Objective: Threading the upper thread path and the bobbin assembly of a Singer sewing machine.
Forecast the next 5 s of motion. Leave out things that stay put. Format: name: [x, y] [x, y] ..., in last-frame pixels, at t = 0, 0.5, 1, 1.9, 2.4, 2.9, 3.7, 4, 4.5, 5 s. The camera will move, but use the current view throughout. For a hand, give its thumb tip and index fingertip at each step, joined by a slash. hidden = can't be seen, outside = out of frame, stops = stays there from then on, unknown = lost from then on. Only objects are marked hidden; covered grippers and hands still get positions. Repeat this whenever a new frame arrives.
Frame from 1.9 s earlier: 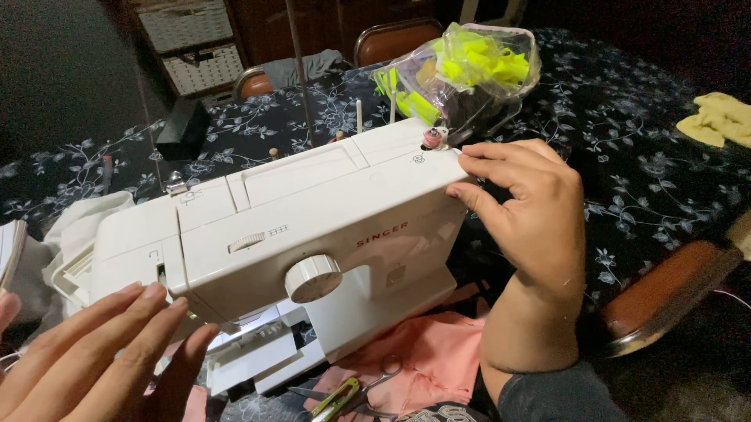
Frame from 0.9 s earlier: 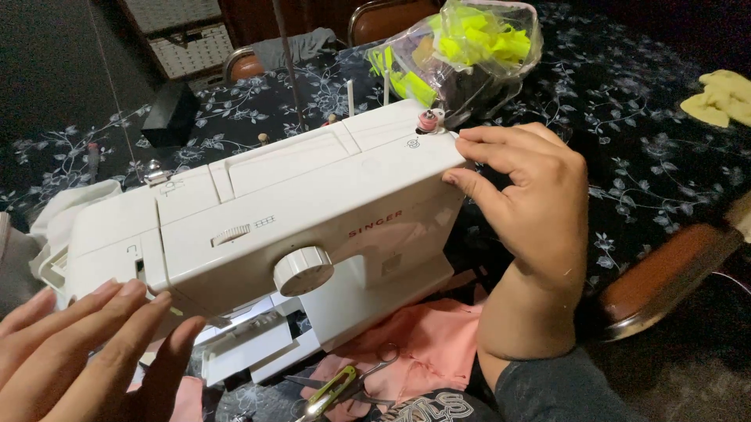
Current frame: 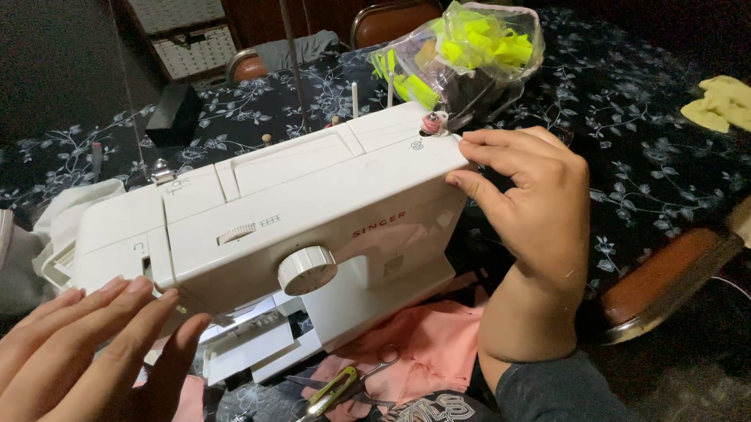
left hand: [196, 310]/[171, 293] [199, 307]/[173, 290] [196, 308]/[173, 291] [115, 311]/[164, 306] [118, 313]/[159, 314] outside outside outside outside outside
right hand: [446, 171]/[458, 144] [447, 171]/[458, 143] [459, 154]/[464, 133] [431, 128]/[421, 117] [423, 127]/[418, 117] [347, 320]/[336, 264] outside outside outside outside

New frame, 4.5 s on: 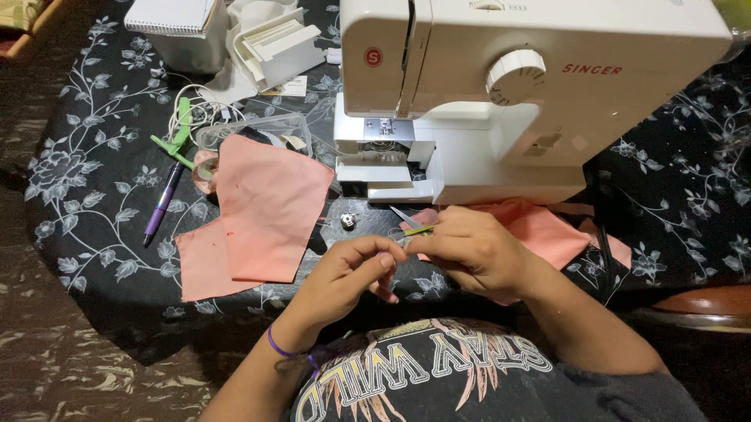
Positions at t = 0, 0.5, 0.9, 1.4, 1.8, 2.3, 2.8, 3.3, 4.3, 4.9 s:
metal bobbin case: [349, 220] [349, 220] [349, 220] [349, 220] [349, 220] [349, 220] [349, 220] [349, 220] [391, 227] [410, 235]
left hand: [391, 258]/[406, 260] [396, 259]/[405, 265] [386, 267]/[396, 274] [333, 239]/[339, 254] [244, 216]/[246, 242] [374, 216]/[386, 214] [397, 235]/[407, 237] [414, 250]/[405, 214] [389, 233]/[391, 211] [416, 246]/[416, 224]
right hand: [423, 255]/[400, 252] [434, 250]/[408, 252] [436, 242]/[415, 252] [431, 253]/[411, 263] [457, 249]/[444, 258] [404, 240]/[405, 205] [434, 229]/[434, 236] [405, 250]/[397, 229] [427, 240]/[422, 222] [423, 243]/[421, 220]

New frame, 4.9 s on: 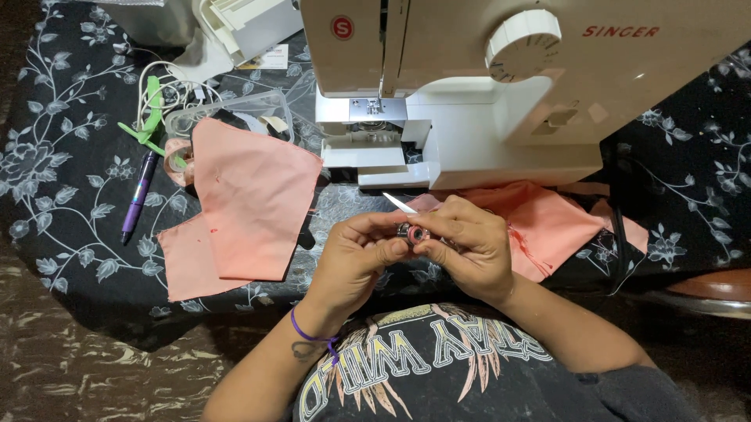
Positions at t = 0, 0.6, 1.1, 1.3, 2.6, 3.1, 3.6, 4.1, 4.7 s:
metal bobbin case: [402, 230] [402, 233] [404, 244] [405, 243] [410, 239] [408, 226] [379, 205] [390, 211] [388, 170]
thin pink sewing thread: hidden hidden hidden [437, 200] [468, 204] [457, 204] [492, 206] hidden hidden
left hand: [408, 242]/[408, 216] [413, 251]/[400, 219] [403, 246]/[408, 214] [401, 237]/[410, 212] [415, 245]/[407, 234] [408, 220]/[410, 229] [386, 210]/[376, 197] [397, 218]/[378, 204] [393, 179]/[385, 172]
right hand: [414, 244]/[411, 218] [421, 237]/[416, 214] [423, 229]/[417, 237] [415, 236]/[409, 241] [438, 256]/[430, 258] [430, 260]/[420, 259] [438, 332]/[409, 322] [392, 219]/[381, 202] [391, 169]/[386, 159]

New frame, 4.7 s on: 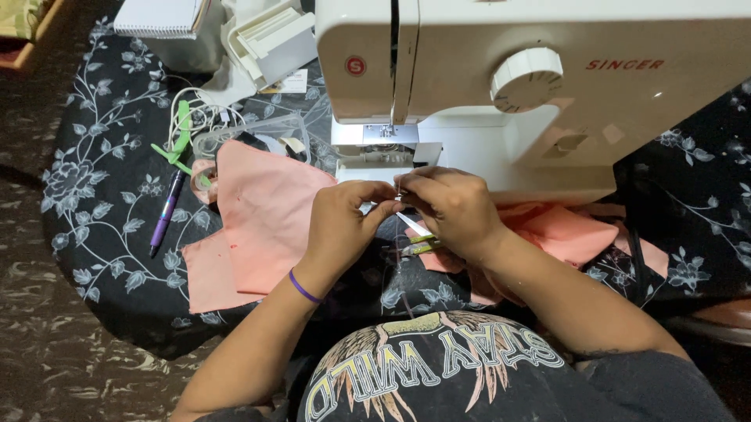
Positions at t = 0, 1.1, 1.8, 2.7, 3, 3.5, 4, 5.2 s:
left hand: [403, 202]/[395, 195] [384, 156]/[381, 158] [382, 150]/[377, 156] [365, 152]/[363, 142] [400, 164]/[422, 146] [396, 130]/[419, 144] [365, 136]/[381, 139] outside
right hand: [401, 193]/[396, 184] [386, 205]/[386, 175] [385, 209]/[386, 179] [385, 231]/[381, 210] [381, 249]/[386, 235] [486, 222]/[482, 197] outside [728, 71]/outside

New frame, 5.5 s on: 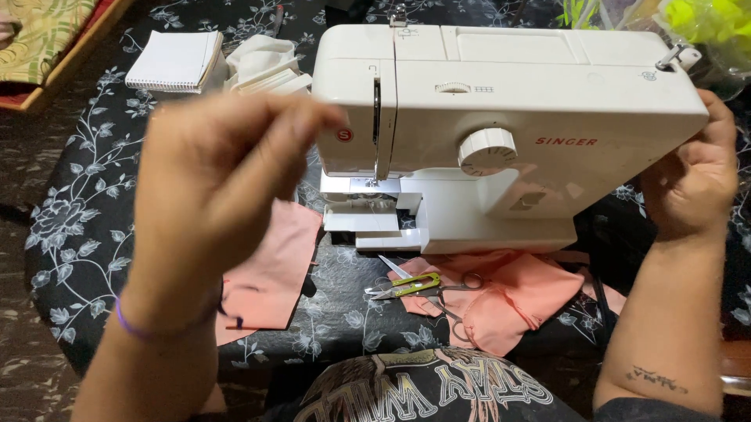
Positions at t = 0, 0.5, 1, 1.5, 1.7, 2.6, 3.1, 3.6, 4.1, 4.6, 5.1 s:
thin pink sewing thread: hidden hidden hidden hidden [375, 194] [375, 199] [354, 186] [368, 194] [372, 201] [375, 216] [379, 233]
left hand: [318, 122]/[340, 127] [375, 245]/[392, 233] [345, 188]/[331, 210] [355, 186]/[332, 209] [367, 208]/[360, 213] [359, 214]/[348, 225] [326, 182]/[318, 209] [354, 202]/[344, 216] [367, 224]/[353, 229] [375, 258]/[352, 263] [383, 271]/[362, 274]
right hand: [644, 140]/[692, 93] [411, 230]/[415, 215] [429, 178]/[432, 187] [437, 168]/[446, 182] [408, 180]/[420, 201] [384, 197]/[407, 204] [436, 163]/[444, 182] [426, 177]/[439, 202] [372, 195]/[378, 197] [377, 235]/[356, 223] [450, 181]/[457, 190]

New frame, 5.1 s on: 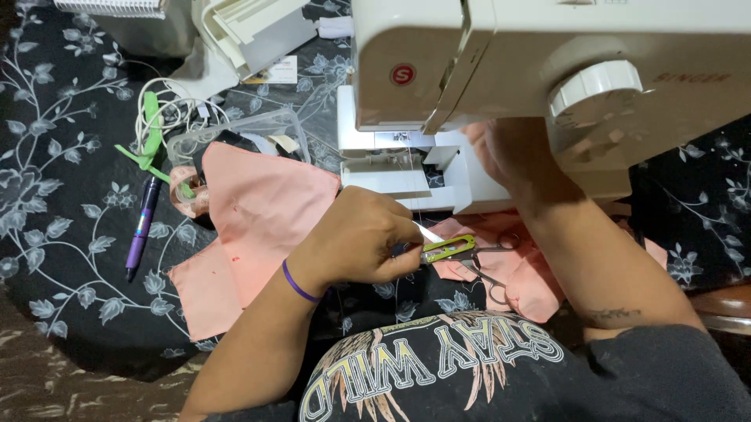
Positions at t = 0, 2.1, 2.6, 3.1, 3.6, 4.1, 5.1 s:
thin pink sewing thread: [420, 202] [429, 198] [439, 199] [434, 193] [437, 198] [436, 176] [448, 220]
left hand: [430, 248]/[402, 251] [430, 226]/[433, 226] [437, 228]/[439, 230] [420, 197]/[424, 198] [426, 200]/[429, 196] [398, 170]/[402, 163] [440, 224]/[443, 208]

